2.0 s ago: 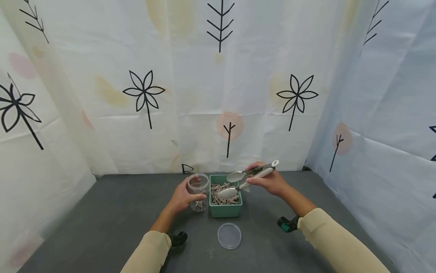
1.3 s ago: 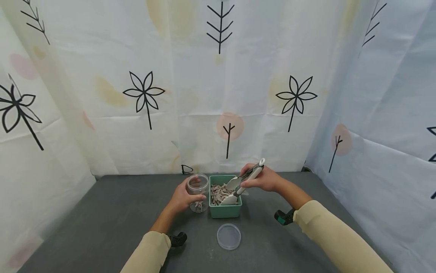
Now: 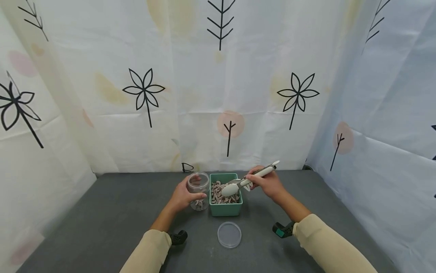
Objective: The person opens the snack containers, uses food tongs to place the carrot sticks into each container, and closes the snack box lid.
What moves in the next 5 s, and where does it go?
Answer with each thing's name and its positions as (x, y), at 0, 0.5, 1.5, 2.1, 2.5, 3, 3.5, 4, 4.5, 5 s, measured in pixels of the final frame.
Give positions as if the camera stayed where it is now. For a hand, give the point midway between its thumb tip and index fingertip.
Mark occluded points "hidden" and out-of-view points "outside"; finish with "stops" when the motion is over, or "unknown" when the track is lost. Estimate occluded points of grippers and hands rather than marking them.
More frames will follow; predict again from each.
white and steel food tongs: (249, 179) (252, 169) (236, 151) (225, 157) (223, 166) (224, 168) (231, 163) (245, 165) (246, 179) (242, 183)
bunch of pale snack sticks: (229, 187) (227, 177) (210, 161) (200, 166) (198, 174) hidden hidden hidden hidden hidden
right hand: (246, 177) (248, 167) (232, 147) (220, 155) (218, 165) (220, 167) (228, 160) (243, 163) (244, 176) (240, 180)

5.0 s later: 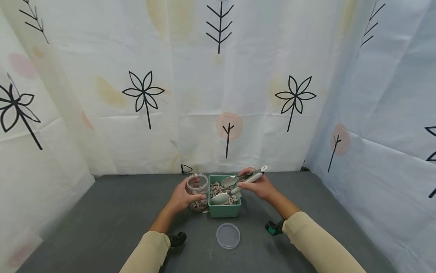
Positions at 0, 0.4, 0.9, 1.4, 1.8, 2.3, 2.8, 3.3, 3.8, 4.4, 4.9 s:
white and steel food tongs: (240, 184) (240, 183) (239, 183) (244, 180) (247, 173) (247, 164) (237, 157) (225, 163) (220, 168) (216, 169) (220, 163)
bunch of pale snack sticks: hidden hidden hidden (226, 187) (226, 180) (223, 172) (210, 166) (199, 172) (196, 177) (196, 180) hidden
right hand: (238, 181) (237, 182) (236, 182) (240, 178) (243, 172) (243, 163) (233, 155) (220, 162) (216, 166) (211, 168) (217, 162)

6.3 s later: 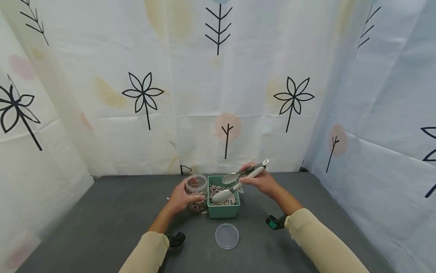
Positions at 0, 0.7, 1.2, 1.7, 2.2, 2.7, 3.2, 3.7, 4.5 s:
white and steel food tongs: (242, 180) (237, 185) (239, 181) (243, 177) (244, 169) (238, 163) (225, 165) (219, 168) (230, 163)
bunch of pale snack sticks: hidden hidden (221, 188) (222, 184) (221, 175) (213, 169) (201, 172) (196, 176) hidden
right hand: (239, 176) (232, 185) (235, 181) (238, 176) (239, 168) (232, 162) (221, 163) (215, 166) (228, 160)

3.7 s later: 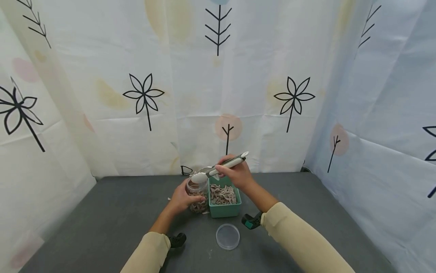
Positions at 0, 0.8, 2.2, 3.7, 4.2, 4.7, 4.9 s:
white and steel food tongs: (219, 168) (230, 163) (238, 181) (236, 182) (234, 181) (236, 179) (238, 178)
right hand: (216, 167) (228, 160) (235, 179) (233, 180) (230, 180) (233, 178) (235, 176)

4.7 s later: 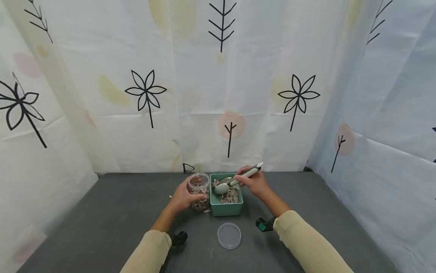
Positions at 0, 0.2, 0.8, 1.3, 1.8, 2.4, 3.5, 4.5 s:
white and steel food tongs: (238, 178) (240, 177) (247, 171) (245, 162) (232, 161) (224, 169) (238, 163) (244, 180)
bunch of pale snack sticks: (219, 185) (220, 184) (223, 177) (219, 168) (204, 166) (198, 176) hidden hidden
right hand: (235, 177) (237, 175) (244, 170) (242, 161) (229, 158) (221, 167) (236, 161) (241, 174)

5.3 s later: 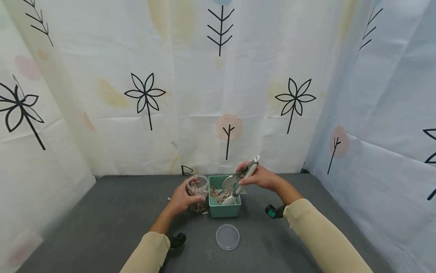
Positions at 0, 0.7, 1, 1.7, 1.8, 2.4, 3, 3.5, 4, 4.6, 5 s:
white and steel food tongs: (241, 182) (241, 183) (240, 184) (241, 184) (241, 183) (240, 185) (239, 184) (240, 183) (242, 182) (245, 175) (244, 166)
bunch of pale snack sticks: hidden hidden hidden hidden hidden hidden hidden (223, 191) (222, 189) (222, 180) (221, 172)
right hand: (237, 179) (237, 181) (237, 182) (238, 180) (238, 179) (237, 182) (235, 183) (235, 184) (237, 181) (241, 173) (240, 166)

